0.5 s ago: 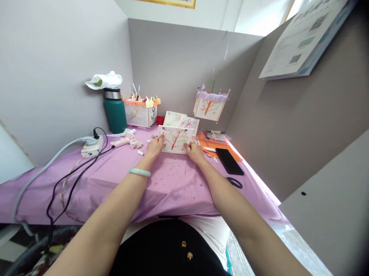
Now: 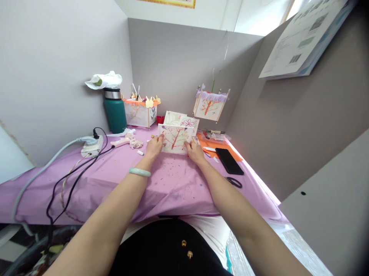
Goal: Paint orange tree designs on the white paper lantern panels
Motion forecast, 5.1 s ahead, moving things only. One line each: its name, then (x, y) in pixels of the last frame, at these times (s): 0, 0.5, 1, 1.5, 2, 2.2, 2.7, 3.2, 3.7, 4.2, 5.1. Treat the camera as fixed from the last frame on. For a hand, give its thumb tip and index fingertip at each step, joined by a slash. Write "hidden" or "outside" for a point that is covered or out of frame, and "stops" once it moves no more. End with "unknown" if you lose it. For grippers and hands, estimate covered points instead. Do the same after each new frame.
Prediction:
white paper lantern panel with orange tree: (176, 140) (176, 140) (176, 139) (176, 140) (176, 139) (176, 140) (177, 139) (176, 139) (175, 139) (176, 140) (181, 132)
left hand: (162, 134)/(162, 143) (162, 135)/(162, 143) (163, 136)/(162, 143) (163, 137)/(162, 144) (166, 147)/(162, 145) (166, 145)/(162, 147) (164, 139)/(162, 145) (163, 138)/(162, 143) (160, 133)/(162, 135) stops
right hand: (186, 142)/(187, 146) (185, 143)/(187, 146) (185, 144)/(187, 147) (185, 144)/(188, 147) (185, 144)/(188, 147) (185, 144)/(188, 147) (185, 144)/(188, 147) (185, 144)/(188, 147) (189, 139)/(189, 143) (190, 139)/(189, 144) (194, 137)/(192, 141)

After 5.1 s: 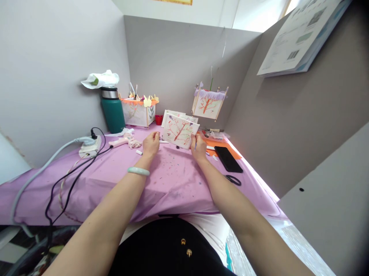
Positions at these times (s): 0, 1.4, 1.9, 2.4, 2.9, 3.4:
white paper lantern panel with orange tree: (180, 131) hidden (169, 143) (163, 142) (164, 141) (169, 139)
thin blue-purple paintbrush: hidden (189, 148) (190, 146) (188, 152) (181, 158) (181, 158)
right hand: (192, 135)/(191, 139) (185, 144)/(183, 143) (186, 142)/(186, 141) (190, 152)/(185, 147) (187, 144)/(186, 145) (185, 141)/(184, 145)

